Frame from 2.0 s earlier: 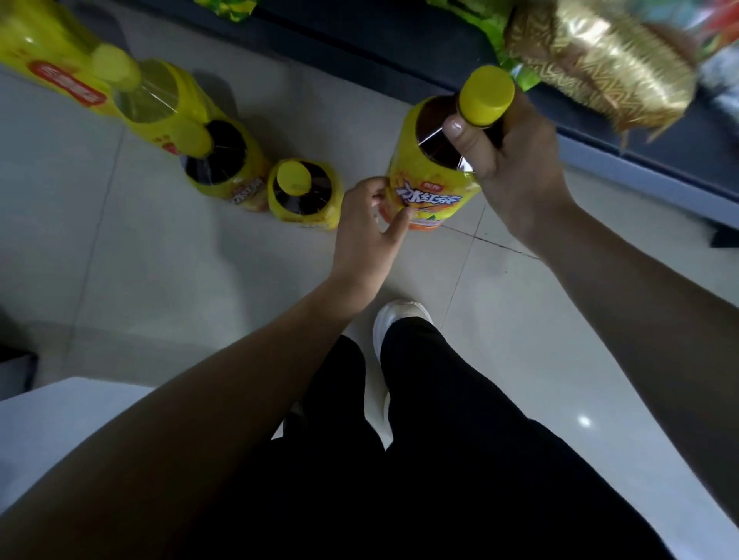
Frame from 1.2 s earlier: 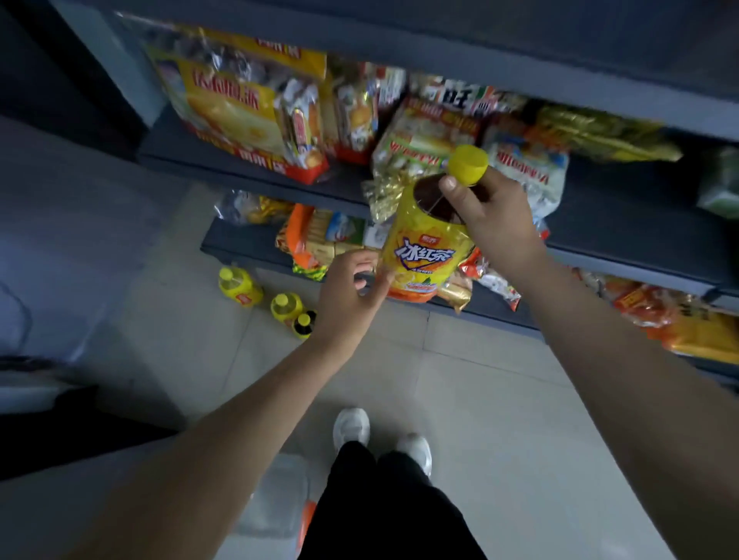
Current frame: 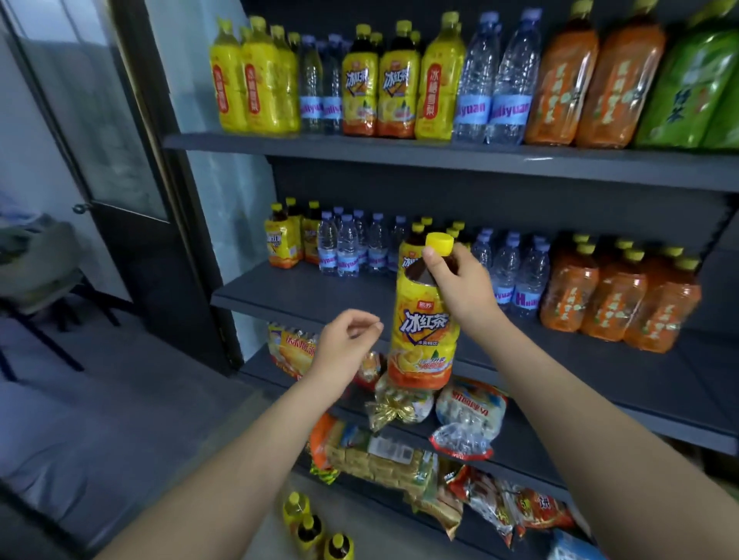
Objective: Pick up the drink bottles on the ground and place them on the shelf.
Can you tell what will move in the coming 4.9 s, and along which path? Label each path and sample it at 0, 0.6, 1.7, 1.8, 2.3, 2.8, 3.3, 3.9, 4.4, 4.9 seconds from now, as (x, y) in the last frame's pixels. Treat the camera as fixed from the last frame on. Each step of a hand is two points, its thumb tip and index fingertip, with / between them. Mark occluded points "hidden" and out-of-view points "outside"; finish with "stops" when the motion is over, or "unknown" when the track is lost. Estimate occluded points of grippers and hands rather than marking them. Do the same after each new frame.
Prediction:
small yellow-label iced tea bottle: (425, 318) (320, 257) (279, 246) (281, 245) (296, 248) (299, 249) (301, 245) (303, 242) stops
left hand: (378, 322)/(380, 318) (293, 261)/(294, 259) (267, 258)/(266, 257) (269, 258)/(269, 257) (286, 260)/(285, 260) (286, 260)/(286, 261) (288, 257)/(288, 258) stops
right hand: (426, 246)/(428, 261) (314, 207)/(327, 221) (272, 211)/(286, 223) (273, 213)/(287, 224) (293, 222)/(298, 230) (288, 252)/(313, 229) (291, 249)/(313, 226) (295, 245)/(316, 224) (298, 244)/(319, 221) (297, 247)/(319, 229)

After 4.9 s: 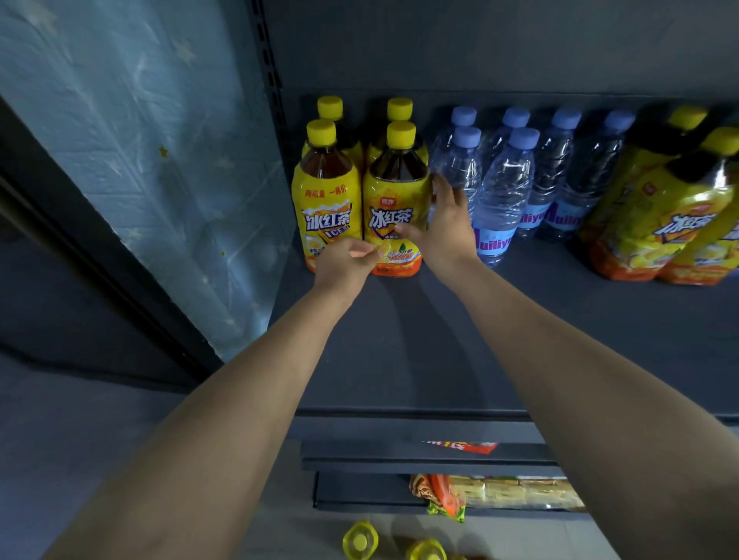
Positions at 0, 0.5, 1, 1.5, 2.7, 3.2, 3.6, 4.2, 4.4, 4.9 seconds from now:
left hand: (381, 245)/(372, 247) (380, 249)/(375, 247) (461, 287)/(450, 285) outside outside outside outside outside outside outside
right hand: (395, 227)/(433, 172) (428, 258)/(452, 220) (554, 291)/(546, 239) outside outside outside outside outside outside outside

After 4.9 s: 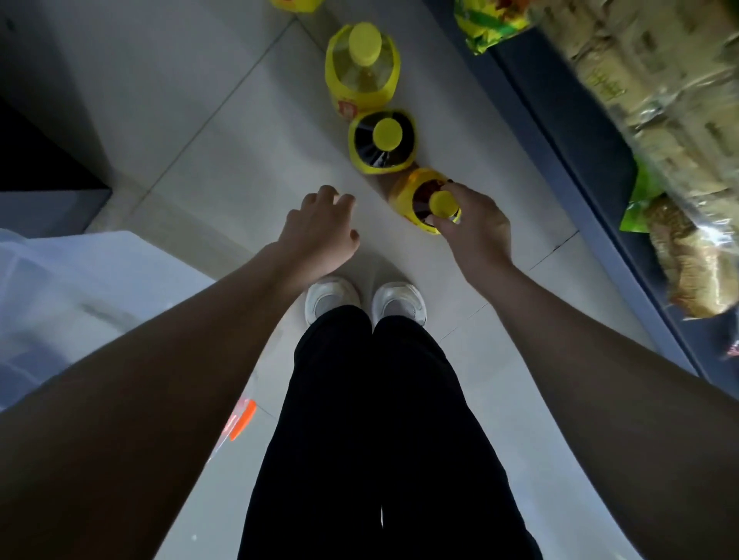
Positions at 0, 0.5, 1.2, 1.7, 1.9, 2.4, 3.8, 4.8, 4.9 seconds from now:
large iced tea bottle with ICE label: (425, 200) (458, 206) hidden hidden hidden hidden hidden hidden hidden
left hand: (352, 226)/(346, 197) (334, 237)/(330, 193) unknown
right hand: (429, 213)/(440, 190) (483, 215)/(502, 165) unknown

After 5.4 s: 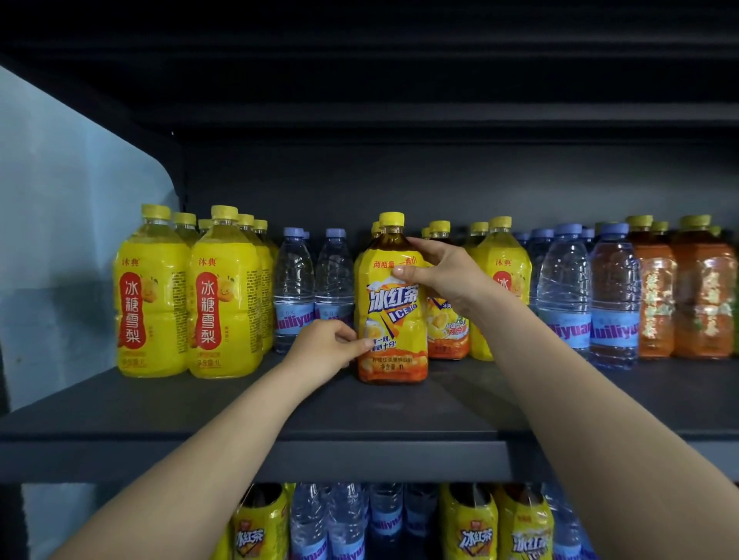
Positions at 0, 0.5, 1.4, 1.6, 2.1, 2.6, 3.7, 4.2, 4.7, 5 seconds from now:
left hand: (373, 340)/(359, 341) (359, 338)/(348, 339) (344, 346)/(335, 345) (334, 367)/(323, 357) (322, 463)/(284, 437) outside unknown
right hand: (392, 271)/(402, 238) (378, 272)/(391, 239) (395, 310)/(417, 282) (409, 342)/(423, 313) (460, 431)/(455, 383) outside/(466, 526) outside outside outside outside

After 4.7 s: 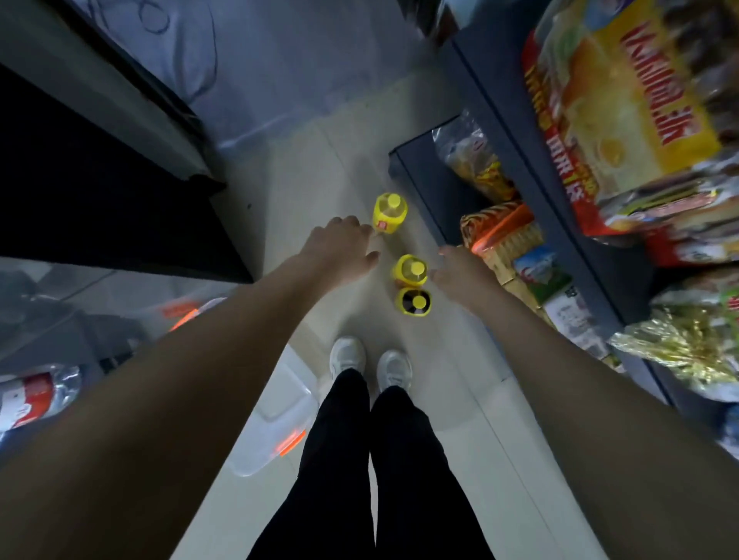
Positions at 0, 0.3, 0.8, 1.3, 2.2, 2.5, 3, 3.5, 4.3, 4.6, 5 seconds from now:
large iced tea bottle with lemon label: (413, 303) (413, 303) (413, 303) (411, 300) (429, 285) (447, 268) (630, 187) hidden hidden hidden hidden
left hand: (378, 249)/(365, 230) (386, 275)/(376, 263) (386, 296)/(378, 287) (382, 304)/(373, 297) (386, 295)/(377, 289) (387, 270)/(377, 260) (480, 182)/(458, 150) unknown
right hand: (430, 270)/(441, 256) (418, 292)/(428, 279) (412, 308)/(419, 293) (411, 304)/(420, 290) (435, 284)/(451, 273) (460, 256)/(481, 243) outside unknown

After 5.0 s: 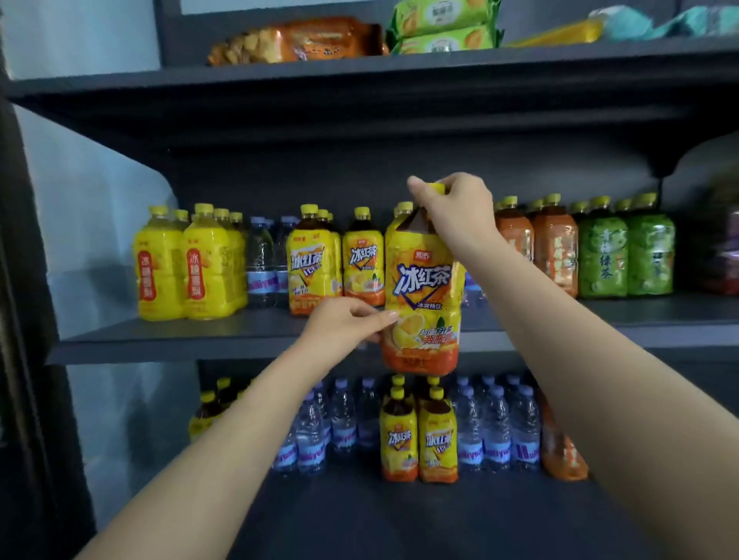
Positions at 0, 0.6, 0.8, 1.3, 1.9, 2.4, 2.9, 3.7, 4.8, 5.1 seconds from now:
large iced tea bottle with lemon label: (423, 286) (373, 257) (368, 265) (367, 264) (363, 263) (357, 263) (356, 262) (354, 267) (354, 267) hidden
left hand: (397, 312)/(390, 323) (359, 275)/(353, 284) (354, 282)/(349, 291) (351, 283)/(348, 289) (348, 282)/(342, 288) (343, 279)/(339, 289) (340, 281)/(336, 289) (271, 308)/(270, 313) outside outside
right hand: (410, 172)/(424, 203) (364, 174)/(380, 190) (356, 189)/(376, 203) (359, 227)/(373, 211) (357, 258)/(375, 218) (349, 258)/(371, 220) (351, 256)/(380, 226) (336, 313)/(356, 289) outside outside

